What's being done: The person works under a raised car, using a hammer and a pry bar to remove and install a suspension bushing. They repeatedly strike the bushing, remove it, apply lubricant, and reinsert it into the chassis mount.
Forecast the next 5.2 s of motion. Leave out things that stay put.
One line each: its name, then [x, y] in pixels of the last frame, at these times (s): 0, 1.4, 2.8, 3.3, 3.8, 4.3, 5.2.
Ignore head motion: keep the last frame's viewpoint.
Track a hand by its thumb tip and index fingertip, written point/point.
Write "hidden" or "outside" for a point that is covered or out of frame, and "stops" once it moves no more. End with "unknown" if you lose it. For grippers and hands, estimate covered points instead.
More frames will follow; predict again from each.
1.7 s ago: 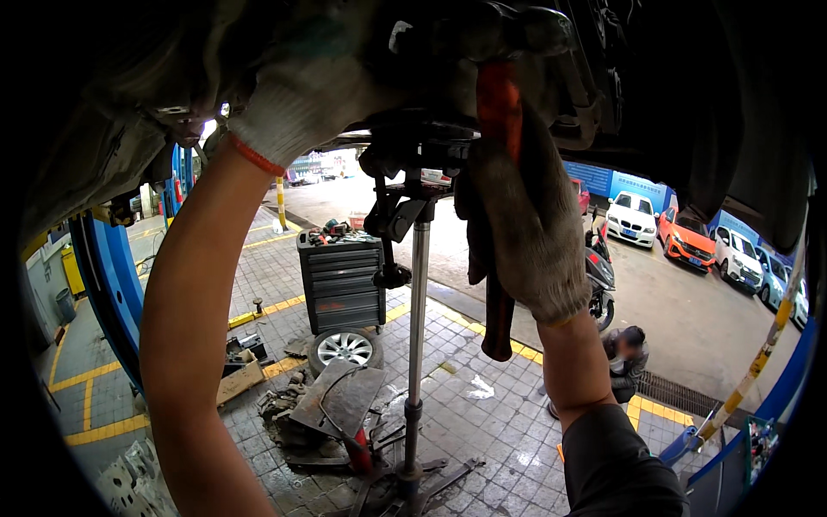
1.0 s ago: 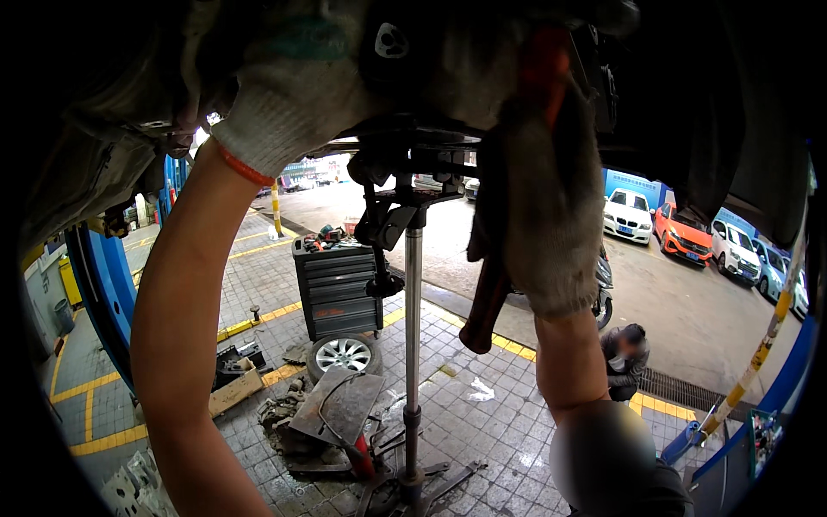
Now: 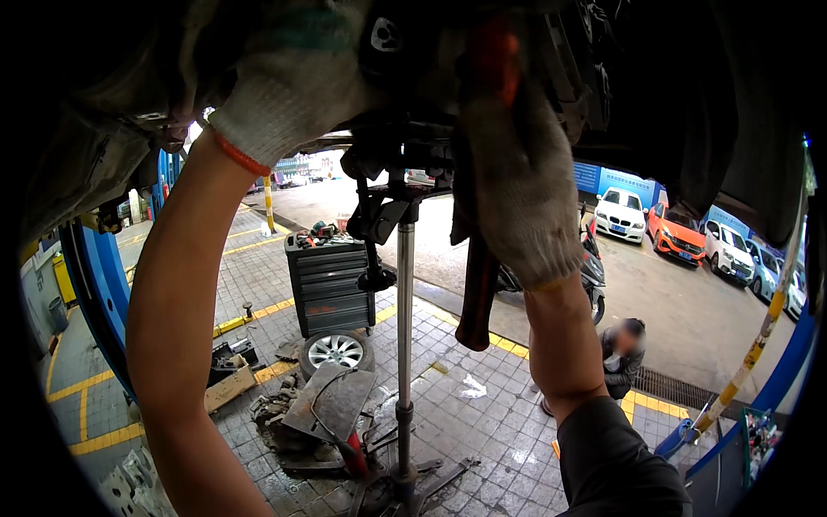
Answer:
orange-handled ball-peen hammer: [488, 136] [489, 187] [494, 133] [480, 134] [477, 134] [503, 179] [467, 185]
black rubber suspension bushing with metal core: [385, 35] [391, 32] [389, 35] [393, 35] [395, 30] [404, 30] [402, 33]
left hand: [344, 39]/outside [364, 48]/outside [376, 57]/outside [374, 65]/outside [375, 71]/outside stops
right hand: [472, 103]/[475, 68] [463, 188]/[460, 161] [466, 109]/[464, 91] [439, 108]/[457, 91] [444, 115]/[447, 86] [470, 190]/[465, 140] [432, 187]/[438, 176]

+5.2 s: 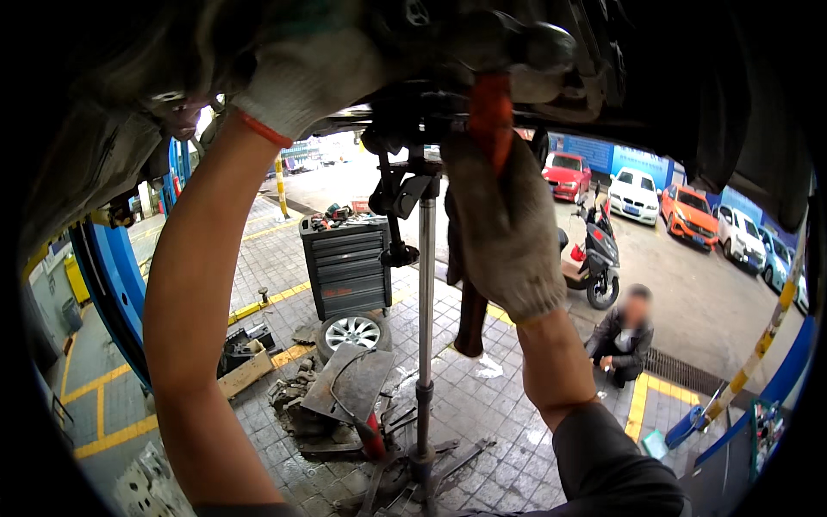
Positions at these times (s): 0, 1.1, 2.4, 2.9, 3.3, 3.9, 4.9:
orange-handled ball-peen hammer: [487, 158] [499, 108] [512, 100] [570, 73] [594, 71] [516, 77] [498, 130]
black rubber suspension bushing with metal core: [413, 13] [362, 23] [354, 18] [345, 14] [350, 13] hidden [403, 18]
left hand: [392, 51]/outside [434, 27]/[340, 16] [430, 28]/outside [427, 22]/outside [423, 3]/outside [421, 22]/outside [453, 56]/outside
right hand: [453, 160]/[457, 150] [456, 90]/[456, 85] [470, 66]/[478, 66] [513, 73]/[503, 40] [533, 75]/[535, 41] [473, 41]/[477, 21] [461, 94]/[467, 102]

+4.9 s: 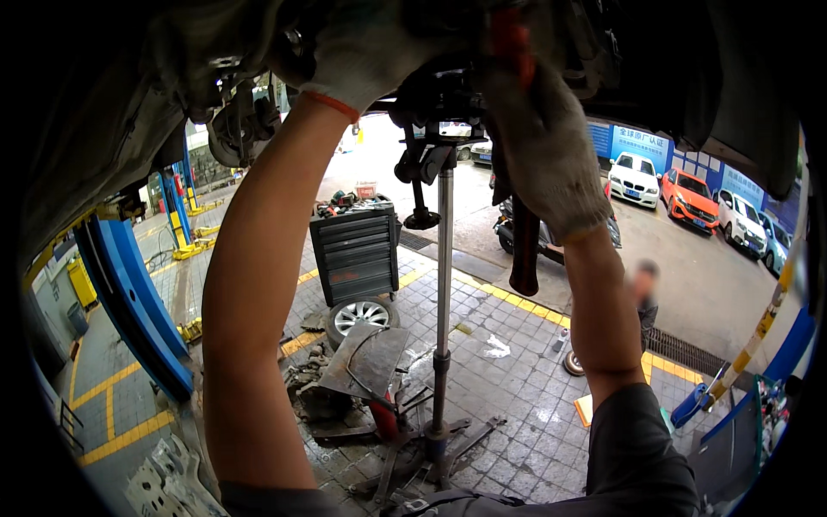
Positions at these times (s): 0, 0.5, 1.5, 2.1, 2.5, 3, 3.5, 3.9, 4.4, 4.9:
orange-handled ball-peen hammer: [514, 103] [586, 104] [489, 394] outside outside [474, 492] [371, 379] [356, 385] stops
left hand: [480, 40]/outside [456, 45]/outside [429, 391]/[409, 358] outside [335, 514]/outside outside outside outside outside outside
right hand: [495, 69]/[495, 77] [547, 75]/[531, 70] [471, 396]/[474, 395] outside outside [476, 506]/[482, 510] [361, 387]/[365, 390] [404, 486]/[412, 490] [517, 495]/[520, 503] [465, 494]/[471, 487]

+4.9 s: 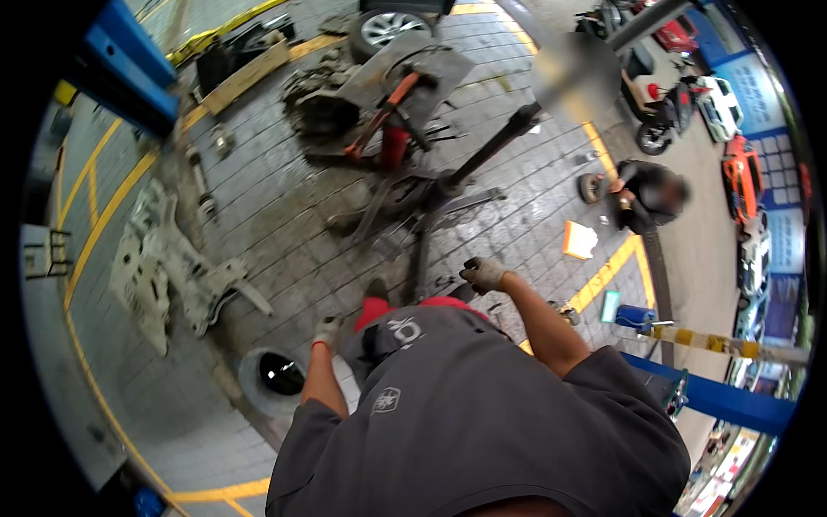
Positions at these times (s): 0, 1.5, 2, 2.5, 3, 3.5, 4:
black rubber suspension bushing with metal core: hidden hidden hidden hidden [539, 200] [519, 221] [497, 223]
left hand: [340, 315]/[340, 316] [335, 294]/[335, 299] [315, 257]/[315, 261] [340, 250]/[339, 254] [452, 241]/[423, 188] [522, 262]/[502, 176] [517, 261]/[488, 184]

